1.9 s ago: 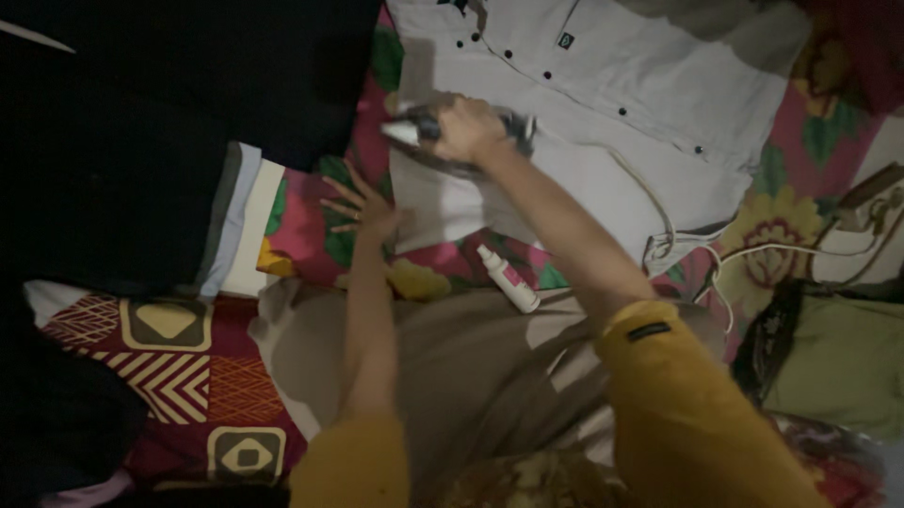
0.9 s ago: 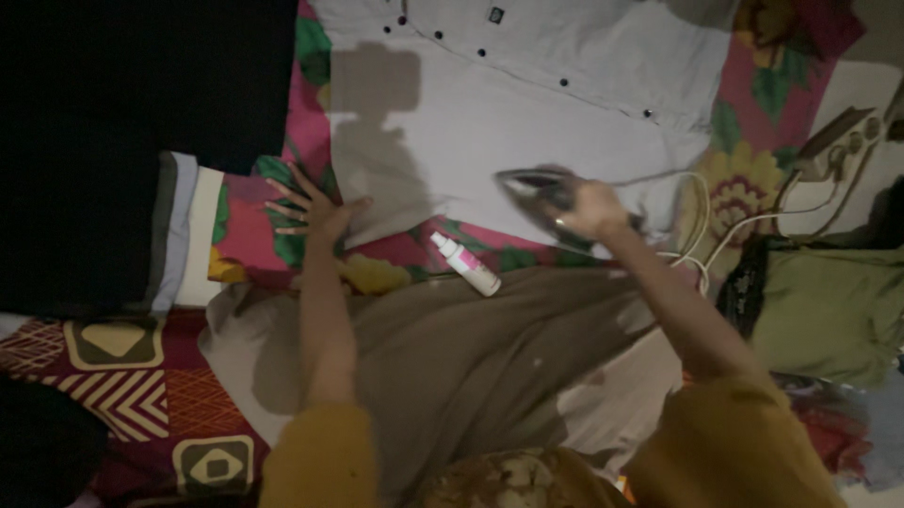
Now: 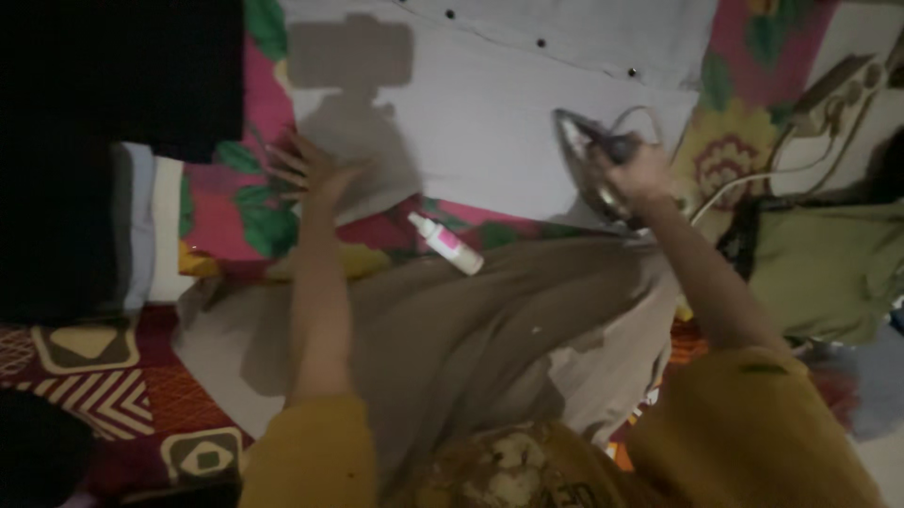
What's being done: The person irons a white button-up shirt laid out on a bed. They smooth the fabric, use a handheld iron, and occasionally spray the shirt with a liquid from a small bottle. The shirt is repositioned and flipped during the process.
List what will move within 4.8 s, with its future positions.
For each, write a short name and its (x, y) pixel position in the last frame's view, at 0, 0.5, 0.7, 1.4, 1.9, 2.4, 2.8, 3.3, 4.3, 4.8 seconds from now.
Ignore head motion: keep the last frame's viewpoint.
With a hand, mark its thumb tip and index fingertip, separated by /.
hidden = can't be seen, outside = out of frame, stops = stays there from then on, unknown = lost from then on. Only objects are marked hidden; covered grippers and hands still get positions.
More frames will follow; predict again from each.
dark clothes iron: (603, 172) (605, 221) (642, 219) (651, 186) (593, 182) (392, 91) (531, 137) (688, 193) (703, 180) (703, 180)
white button-up shirt: (494, 78) (494, 78) (494, 78) (494, 78) (494, 78) (494, 53) (489, 56) (490, 56) (490, 104) (482, 94)
white spray bottle with pink label: (448, 246) (448, 246) (448, 246) (448, 246) (448, 246) (448, 246) (448, 246) (448, 246) (457, 258) (456, 271)
left hand: (374, 162)/(277, 133) (380, 166)/(285, 136) (378, 166)/(283, 139) (491, 199)/(466, 131) (404, 165)/(339, 136) (316, 178)/(307, 179) (333, 171)/(298, 164) (324, 148)/(299, 150) (302, 180)/(282, 175) (366, 67)/(360, 30)
right hand: (592, 149)/(619, 141) (596, 235)/(613, 208) (642, 224)/(662, 200) (686, 157)/(703, 166) (601, 170)/(625, 155) (359, 79)/(377, 60) (525, 111)/(551, 106) (728, 164)/(765, 162) (458, 242)/(453, 223) (461, 283)/(456, 261)

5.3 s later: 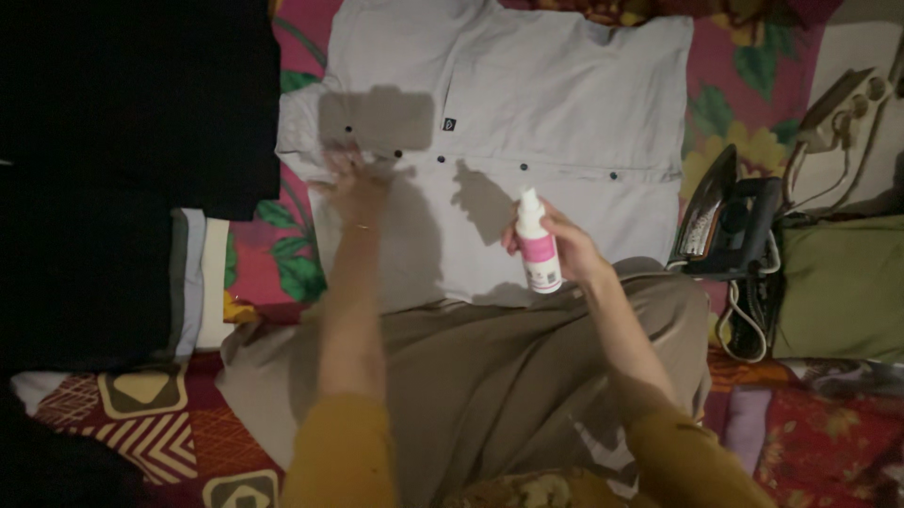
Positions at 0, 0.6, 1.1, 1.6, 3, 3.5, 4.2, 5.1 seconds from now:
dark clothes iron: (726, 219) (726, 219) (726, 219) (726, 219) (726, 219) (732, 234) (618, 168) (679, 143)
white spray bottle with pink label: (537, 244) (519, 207) (527, 237) (610, 282) (476, 256) (472, 319) stops
left hand: (389, 172)/(348, 138) (380, 202)/(352, 170) (413, 218)/(387, 188) (425, 242)/(400, 210) (368, 262)/(361, 256) (337, 181)/(325, 154) (339, 109)/(304, 111) (348, 111)/(324, 121)
right hand: (541, 219)/(513, 208) (527, 180)/(515, 144) (548, 230)/(542, 178) (626, 258)/(623, 247) (477, 271)/(477, 238) (678, 217)/(725, 203) (593, 150)/(618, 132) (658, 83)/(681, 85)

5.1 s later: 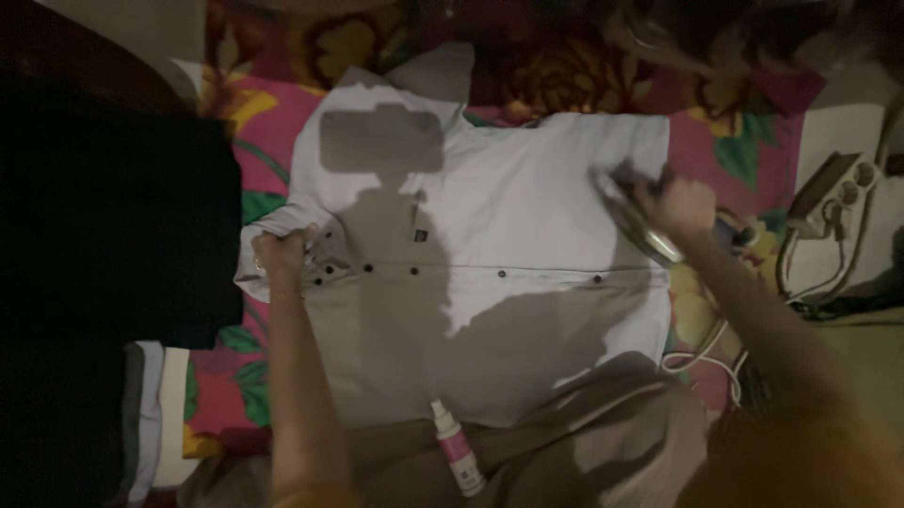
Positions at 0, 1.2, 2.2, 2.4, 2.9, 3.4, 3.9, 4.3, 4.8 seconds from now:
dark clothes iron: (664, 216) (657, 233) (414, 183) (389, 173) (531, 202) (539, 217) (430, 187) (497, 163) (614, 224)
left hand: (313, 229)/(289, 239) (295, 231)/(282, 239) (265, 223)/(274, 231) (266, 227)/(275, 239) (269, 220)/(277, 220) (286, 226)/(286, 223) (267, 227)/(277, 225) (295, 225)/(294, 232) (279, 218)/(281, 223)
right hand: (635, 184)/(659, 183) (622, 210)/(644, 197) (364, 194)/(371, 172) (332, 163)/(340, 145) (495, 182)/(514, 181) (506, 217)/(516, 201) (388, 204)/(392, 185) (463, 144)/(481, 129) (580, 203)/(600, 193)

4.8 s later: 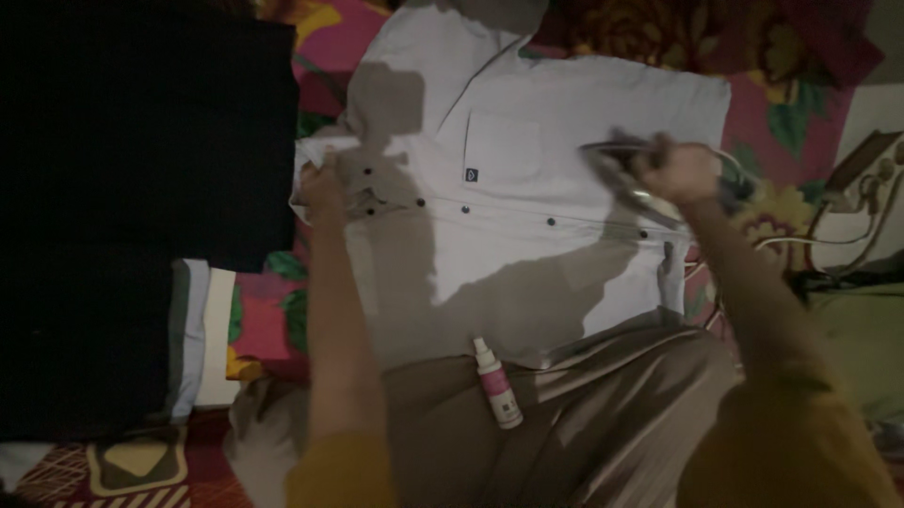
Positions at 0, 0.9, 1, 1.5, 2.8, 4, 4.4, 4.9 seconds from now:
dark clothes iron: (661, 179) (606, 140) (669, 165) (625, 181) (551, 147) (559, 124) (702, 144) (556, 87)
white button-up shirt: (516, 214) (513, 219) (514, 222) (517, 224) (520, 206) (520, 204) stops
left hand: (333, 149)/(331, 156) (345, 163)/(331, 158) (346, 165)/(332, 159) (341, 174)/(338, 172) (330, 171)/(333, 176) (328, 165)/(331, 171) (326, 165)/(329, 172) (330, 162)/(334, 165)
right hand: (634, 153)/(653, 146) (577, 112)/(596, 111) (644, 127)/(665, 122) (591, 185)/(604, 167) (518, 138)/(536, 116) (529, 101)/(547, 89) (704, 99)/(723, 103) (527, 45)/(549, 39)

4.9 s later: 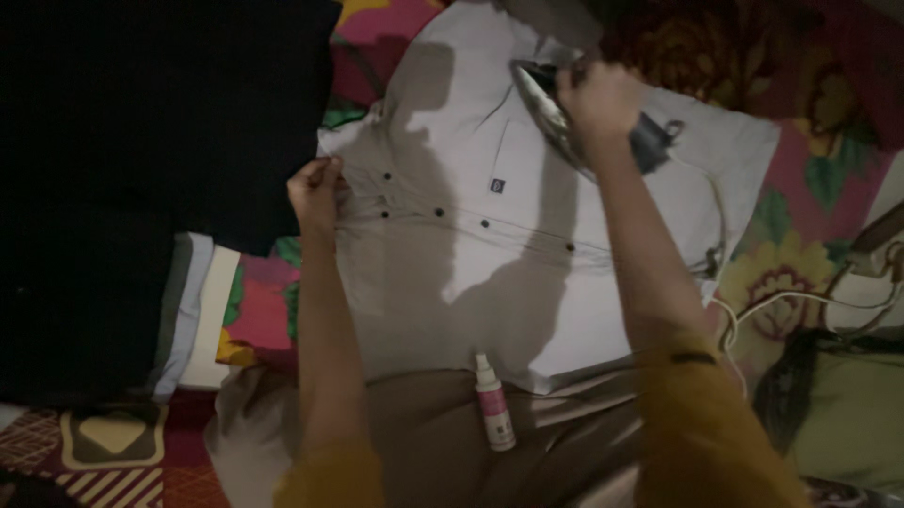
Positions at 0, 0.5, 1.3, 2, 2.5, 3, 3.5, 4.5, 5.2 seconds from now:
dark clothes iron: (589, 123) (714, 203) (726, 208) (460, 142) (561, 150) (647, 219) (454, 144) (676, 194) (650, 149)
left hand: (337, 160)/(340, 164) (339, 170)/(338, 181) (413, 221)/(358, 197) (411, 221)/(358, 191) (416, 224)/(362, 194) (414, 227)/(361, 197) (417, 226)/(367, 189) (427, 238)/(362, 178) (424, 242)/(361, 186)
right hand: (567, 74)/(591, 71) (731, 146)/(767, 153) (740, 184)/(756, 185) (437, 159)/(436, 126) (554, 145)/(581, 120) (614, 221)/(648, 196) (409, 151)/(425, 121) (638, 177)/(681, 173) (625, 114)/(659, 119)

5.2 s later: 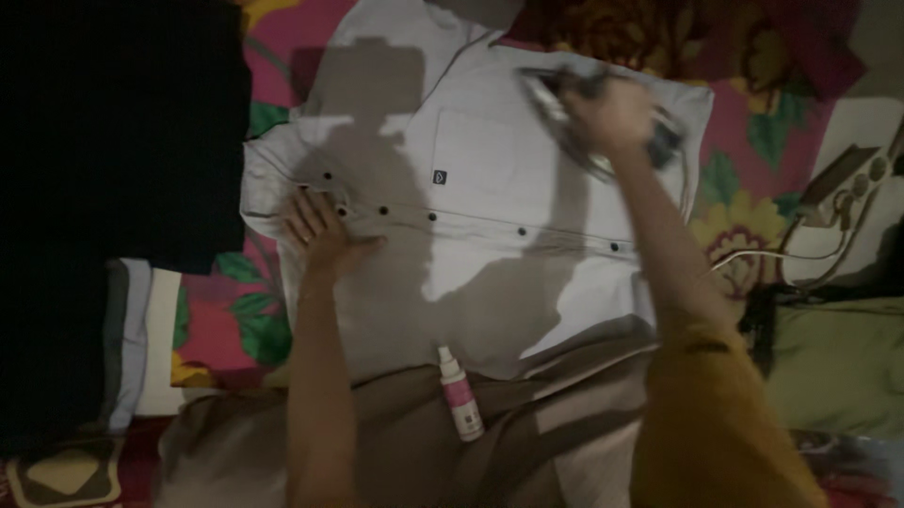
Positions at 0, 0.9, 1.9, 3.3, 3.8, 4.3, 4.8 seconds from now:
dark clothes iron: (600, 123) (463, 156) (655, 175) (738, 288) stops
white button-up shirt: (483, 220) (483, 220) (483, 220) (492, 224) (543, 290) (586, 482) (550, 156)
left hand: (384, 241)/(312, 192) (385, 238)/(313, 191) (385, 241)/(310, 193) (336, 290)/(298, 296) (302, 273)/(314, 250) (215, 370)/(223, 385) (415, 171)/(383, 130)
right hand: (564, 91)/(597, 93) (418, 144)/(438, 122) (623, 156)/(650, 150) (674, 279)/(672, 272) (747, 292)/(755, 271) outside/(894, 389) (692, 232)/(710, 212)

